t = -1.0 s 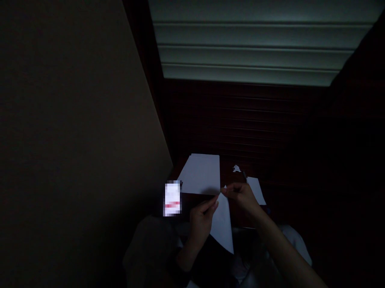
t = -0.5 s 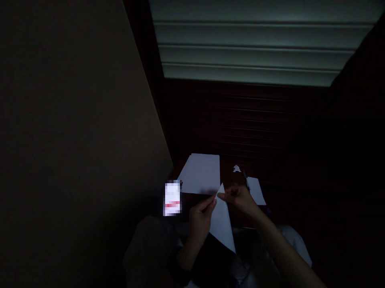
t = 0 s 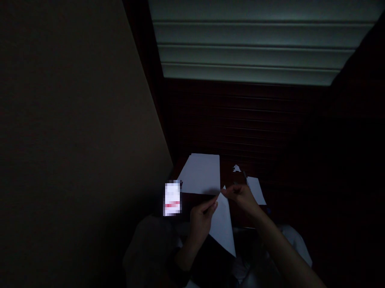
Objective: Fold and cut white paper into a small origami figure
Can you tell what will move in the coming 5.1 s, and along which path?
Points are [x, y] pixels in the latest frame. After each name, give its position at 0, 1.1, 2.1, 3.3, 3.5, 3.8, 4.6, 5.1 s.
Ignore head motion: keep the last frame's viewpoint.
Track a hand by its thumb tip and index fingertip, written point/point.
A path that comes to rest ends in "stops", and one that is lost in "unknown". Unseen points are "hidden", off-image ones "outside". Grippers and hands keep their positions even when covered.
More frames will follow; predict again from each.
creased white origami paper: [223, 223] [224, 233] [223, 233] [223, 218] [220, 215] [220, 214] [217, 211] [216, 208]
left hand: [217, 204]/[218, 196] [221, 204]/[221, 205] [220, 204]/[221, 205] [217, 203]/[216, 193] [214, 200]/[214, 192] [212, 199]/[213, 190] [210, 195]/[211, 188] [210, 193]/[211, 186]
right hand: [223, 191]/[225, 195] [223, 192]/[222, 195] [223, 200]/[227, 206] [224, 199]/[229, 207] [223, 199]/[228, 208] [223, 198]/[226, 206] stops

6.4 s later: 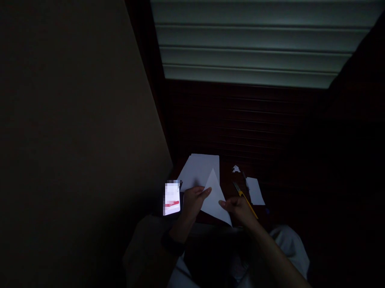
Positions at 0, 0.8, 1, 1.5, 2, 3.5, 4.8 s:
creased white origami paper: [214, 200] [216, 189] [213, 184] [212, 182] [209, 182] [205, 179] [218, 189]
left hand: [210, 189]/[209, 191] [208, 194]/[213, 187] [216, 192]/[215, 184] [215, 189]/[215, 183] [217, 190]/[217, 184] [216, 188]/[220, 184] [226, 202]/[228, 198]
right hand: [221, 203]/[227, 212] [224, 196]/[223, 202] [222, 197]/[222, 204] [221, 198]/[220, 205] [220, 199]/[219, 204] [216, 203]/[216, 210] unknown

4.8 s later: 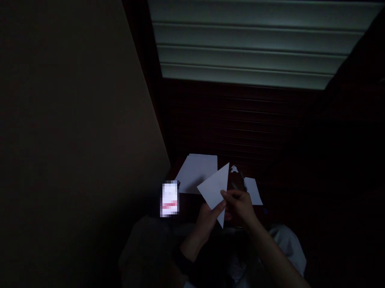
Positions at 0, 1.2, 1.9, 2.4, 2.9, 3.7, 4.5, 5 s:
creased white origami paper: [216, 189] [220, 229] [213, 227] [215, 225] [226, 229] [227, 237] [220, 232] [228, 230]
left hand: [225, 202]/[226, 199] [221, 217]/[221, 217] [211, 216]/[210, 216] [215, 216]/[211, 223] [207, 222]/[208, 226] [228, 228]/[226, 226] [217, 220]/[217, 226] [206, 225]/[208, 230]

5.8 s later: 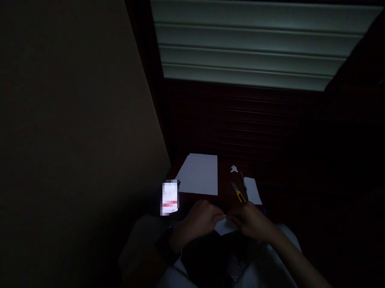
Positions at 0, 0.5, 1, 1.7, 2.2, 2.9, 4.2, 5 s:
creased white origami paper: [224, 226] [212, 209] [217, 205] [223, 206] [225, 206] [222, 204] [217, 210] [213, 209]
left hand: [222, 216]/[221, 222] [209, 203]/[210, 207] [212, 203]/[214, 205] [206, 212]/[205, 202] [216, 222]/[218, 200] [217, 218]/[213, 199] [207, 203]/[207, 203] [201, 203]/[203, 204]
right hand: [234, 218]/[231, 226] [249, 206]/[247, 211] [225, 198]/[219, 202] [233, 201]/[227, 203] [233, 202]/[229, 204] [231, 206]/[233, 214] [230, 208]/[229, 203] [233, 208]/[231, 198]

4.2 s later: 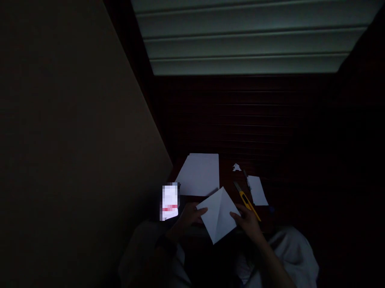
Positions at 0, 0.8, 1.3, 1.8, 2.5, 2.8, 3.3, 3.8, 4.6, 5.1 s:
creased white origami paper: [218, 214] [214, 213] [214, 213] [214, 212] [217, 206] [217, 207] [222, 206] [221, 204] [212, 200] [215, 203]
left hand: [207, 208]/[209, 208] [201, 208]/[204, 208] [201, 207]/[203, 206] [199, 207]/[202, 204] [201, 216]/[203, 209] [204, 210]/[202, 209] [208, 210]/[206, 206] [220, 215]/[221, 216] [213, 206]/[212, 220] [216, 213]/[217, 221]
right hand: [232, 212]/[232, 206] [236, 212]/[234, 201] [235, 212]/[232, 209] [235, 217]/[231, 209] [234, 214]/[234, 214] [234, 211]/[236, 212] [231, 212]/[230, 212] [226, 212]/[223, 219] [234, 208]/[234, 217] [227, 211]/[224, 223]

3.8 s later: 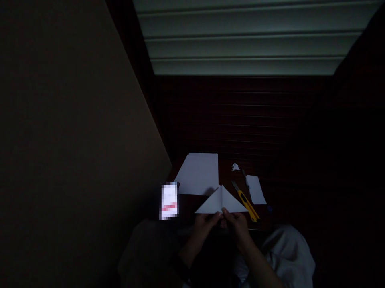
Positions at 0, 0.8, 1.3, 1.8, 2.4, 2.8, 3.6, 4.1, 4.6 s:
creased white origami paper: [221, 202] [212, 199] [215, 201] [225, 205] [227, 201] [218, 204] [215, 211] [217, 215] [212, 212]
left hand: [219, 213]/[220, 214] [213, 205]/[212, 218] [216, 211]/[217, 219] [213, 220]/[214, 227] [208, 222]/[214, 227] [214, 214]/[218, 226] [209, 218]/[210, 229] [210, 222]/[210, 228] [207, 208]/[212, 205]
right hand: [226, 210]/[222, 217] [234, 206]/[233, 215] [226, 209]/[224, 221] [232, 207]/[235, 218] [232, 206]/[234, 216] [225, 214]/[225, 224] [233, 205]/[228, 203] [227, 216]/[227, 216] [226, 208]/[225, 210]

